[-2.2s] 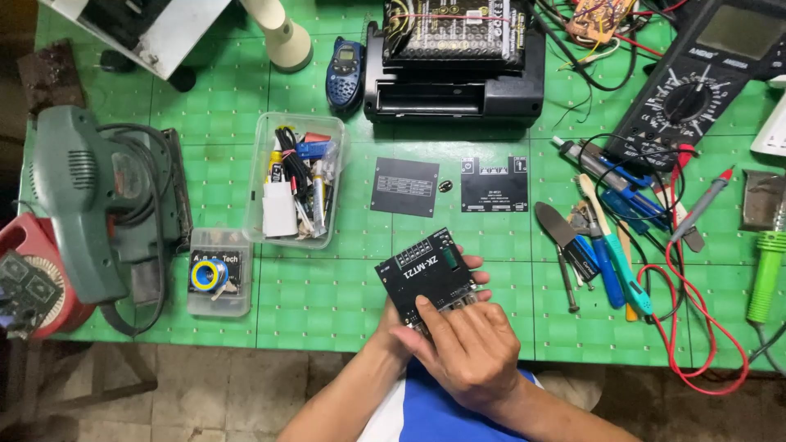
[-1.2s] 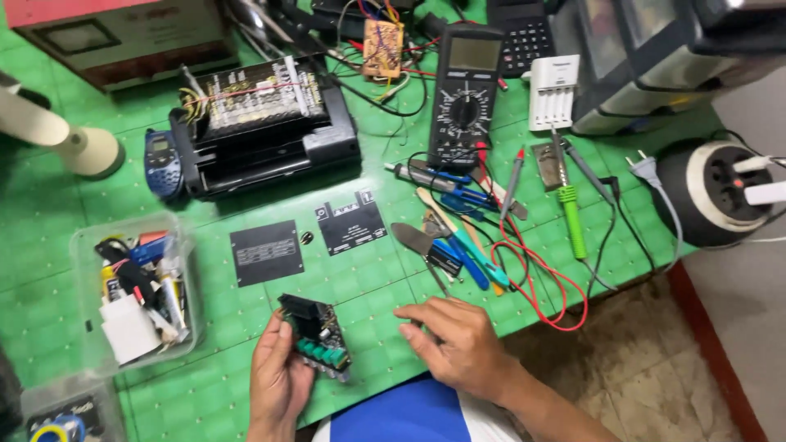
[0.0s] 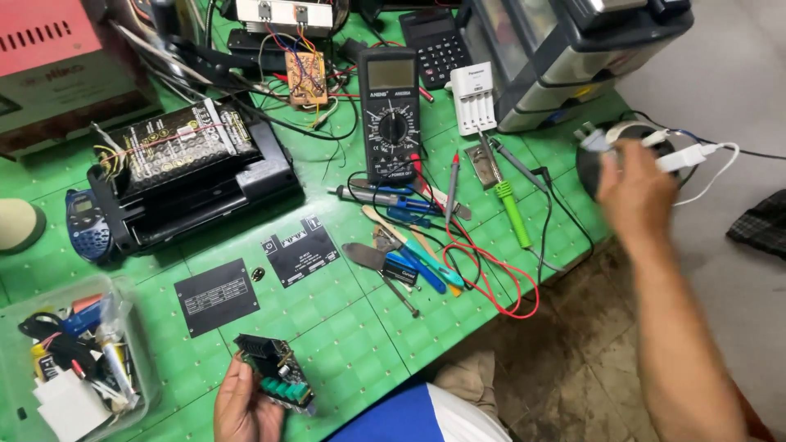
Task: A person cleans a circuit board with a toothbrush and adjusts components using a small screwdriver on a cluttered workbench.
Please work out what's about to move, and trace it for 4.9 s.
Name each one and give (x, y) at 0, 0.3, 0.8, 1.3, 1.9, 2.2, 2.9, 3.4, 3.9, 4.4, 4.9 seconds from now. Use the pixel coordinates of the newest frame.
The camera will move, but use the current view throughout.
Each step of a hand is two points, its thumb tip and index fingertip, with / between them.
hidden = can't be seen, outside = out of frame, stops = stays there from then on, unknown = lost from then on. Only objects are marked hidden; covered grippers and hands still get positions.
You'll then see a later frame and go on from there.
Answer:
gray power plug: (594, 141) (675, 158) (655, 168) (642, 169) hidden hidden (643, 173) stops
left hand: (247, 366)/(255, 339) (245, 367)/(255, 340) (245, 366)/(257, 342) (247, 367)/(260, 342) (249, 367)/(259, 342) (247, 367)/(257, 341) (246, 367)/(256, 339) (246, 366)/(257, 340) (241, 374)/(237, 362) (254, 366)/(245, 357) (254, 362)/(243, 354)
right hand: (608, 156)/(617, 145) (694, 159)/(699, 154) (666, 169)/(671, 168) (652, 167)/(653, 161) (654, 169)/(658, 167) (645, 163)/(657, 155) (442, 208)/(452, 203) (465, 204)/(460, 204) (461, 209)/(464, 208) (454, 211)/(455, 204) (428, 144)/(439, 146)

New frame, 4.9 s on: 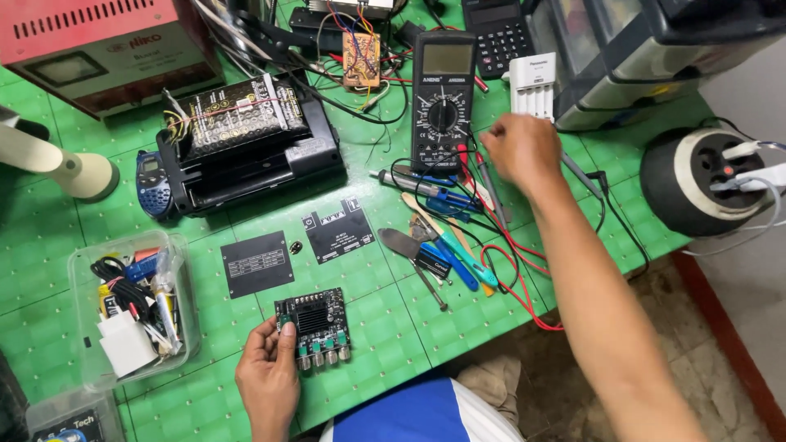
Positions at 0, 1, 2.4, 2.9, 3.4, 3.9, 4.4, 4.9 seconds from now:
gray and red multimeter probe: (489, 187) (486, 166) (487, 185) stops
metal pry blade with blue and black handle: (414, 252) (414, 252) (414, 252) (414, 252) (417, 255) (418, 259) (393, 278) (291, 290)
left hand: (288, 328)/(279, 319) (291, 327)/(282, 319) (289, 330)/(280, 323) (292, 329)/(284, 324) (305, 327)/(294, 323) (305, 327)/(291, 324) (303, 325)/(288, 326) (289, 335)/(286, 323)
right hand: (481, 134)/(493, 137) (487, 177)/(497, 186) (464, 282)/(470, 266) (422, 287)/(438, 257) (427, 277)/(438, 266) (427, 292)/(433, 290) (403, 309)/(403, 317) (410, 311)/(405, 305)

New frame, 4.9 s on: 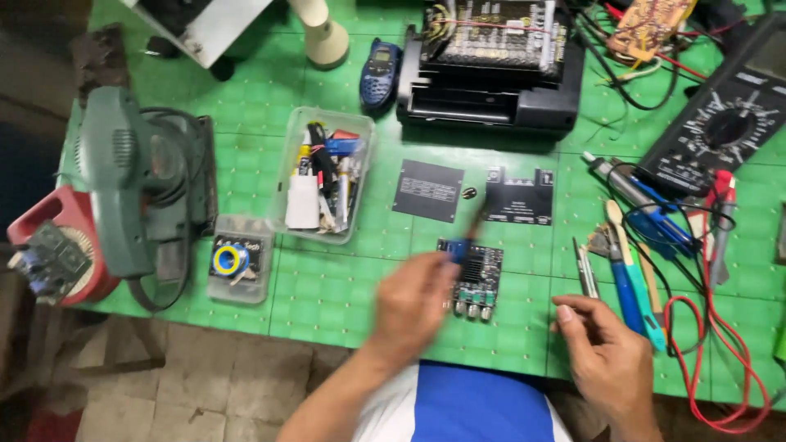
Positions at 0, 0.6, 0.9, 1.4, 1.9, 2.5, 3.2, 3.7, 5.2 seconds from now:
metal pry blade with blue and black handle: (467, 231) (312, 181) stops
crumpled gray sandpaper scrap: (602, 241) (602, 241) (602, 241) (602, 241) (602, 241) (602, 241) (607, 251) (524, 281) hidden
teal and white toothbrush: (634, 273) (634, 273) (634, 273) (634, 273) (634, 273) (634, 273) (634, 273) (634, 273) (658, 289)
left hand: (451, 271)/(451, 259) (287, 213)/(263, 195) (295, 221)/(287, 209) (438, 295)/(441, 287) (437, 292)/(440, 284) (439, 292)/(441, 283) (440, 293)/(443, 283) (517, 296)/(518, 273) (419, 279)/(414, 267)
right hand: (565, 312)/(558, 302) (616, 316)/(617, 311) (606, 295)/(610, 291) (591, 280)/(601, 282) (587, 286)/(600, 293) (594, 274)/(605, 272) (619, 266)/(616, 265) (536, 310)/(530, 299) (670, 320)/(677, 316)

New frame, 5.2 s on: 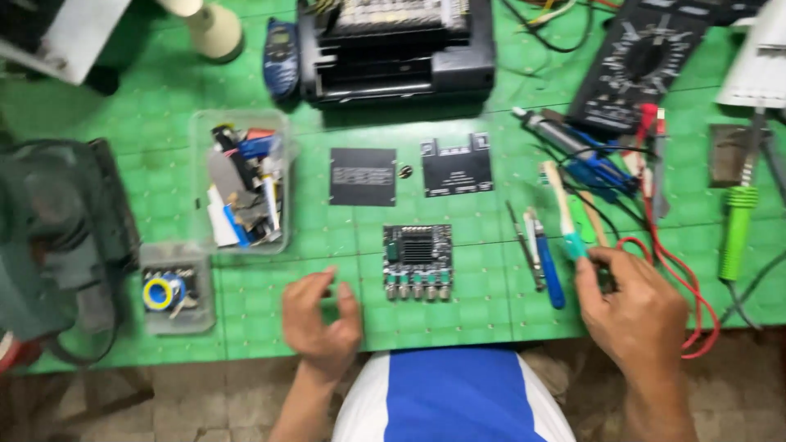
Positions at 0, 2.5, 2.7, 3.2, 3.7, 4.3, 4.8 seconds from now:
teal and white toothbrush: (571, 233) (524, 240) (524, 240) (524, 240) (518, 235) (541, 252) (420, 263)
small metal screwdriver: (524, 246) (524, 246) (524, 246) (480, 243) (441, 256) stops
blue-handled craft knife: (548, 265) (548, 265) (548, 265) (506, 258) (460, 267) stops
white cotton swabs: (533, 243) (533, 243) (533, 243) (493, 240) (473, 245) stops
right hand: (588, 260)/(593, 254) (570, 272)/(569, 271) (575, 270)/(572, 267) (506, 271)/(526, 250) (521, 251)/(534, 240) (549, 264)/(554, 246) (457, 272)/(433, 252)

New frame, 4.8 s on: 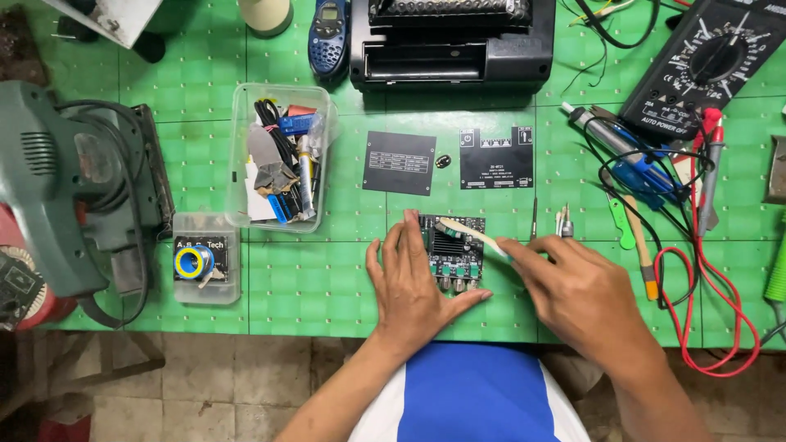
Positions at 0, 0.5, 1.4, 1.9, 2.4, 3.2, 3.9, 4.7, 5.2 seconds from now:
black amplifier circuit board with knobs: (453, 252) (453, 252) (453, 252) (453, 252) (451, 249) (457, 254) (425, 246) stops
teal and white toothbrush: (497, 246) (497, 239) (607, 257) (594, 261) stops
small metal screwdriver: (534, 223) (534, 223) (534, 223) (534, 223) (530, 232) (526, 232) (461, 282) (445, 281) (450, 281)
left hand: (495, 292)/(410, 218) (494, 294)/(406, 219) (474, 300)/(403, 238) (442, 269)/(391, 224) (433, 250)/(400, 214) (463, 249)/(434, 226) (432, 258)/(415, 237) (430, 258)/(416, 232) (431, 259)/(421, 234)
right hand: (526, 262)/(505, 237) (532, 253)/(506, 233) (607, 275)/(616, 256) (521, 272)/(548, 256) (522, 262)/(515, 254) (511, 256)/(503, 249) (480, 305)/(478, 287) (468, 301)/(464, 286) (472, 303)/(472, 294)

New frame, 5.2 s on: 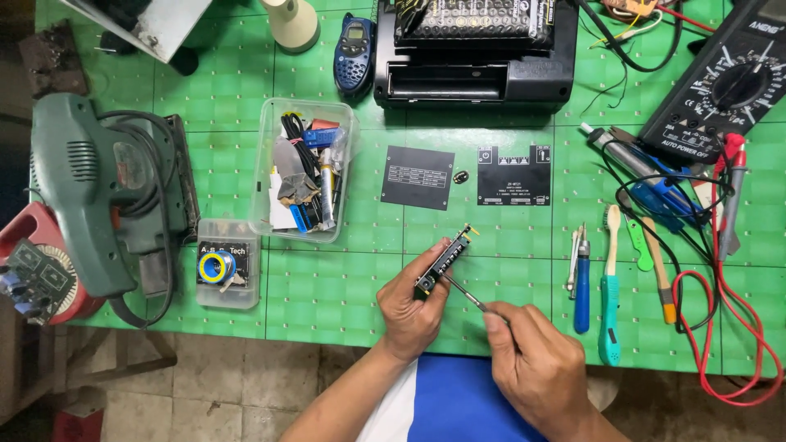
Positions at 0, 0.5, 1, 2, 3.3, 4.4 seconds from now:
small metal screwdriver: (475, 301) (475, 303) (477, 306) (468, 297) (466, 298) (509, 268)
left hand: (448, 272)/(439, 247) (446, 272)/(439, 250) (444, 269)/(434, 244) (442, 267)/(429, 242) (440, 267)/(425, 240) (449, 263)/(433, 225)
right hand: (489, 318)/(489, 309) (487, 316)/(490, 319) (479, 316)/(491, 314) (478, 311)/(482, 314) (471, 307)/(483, 307) (509, 282)/(513, 267)

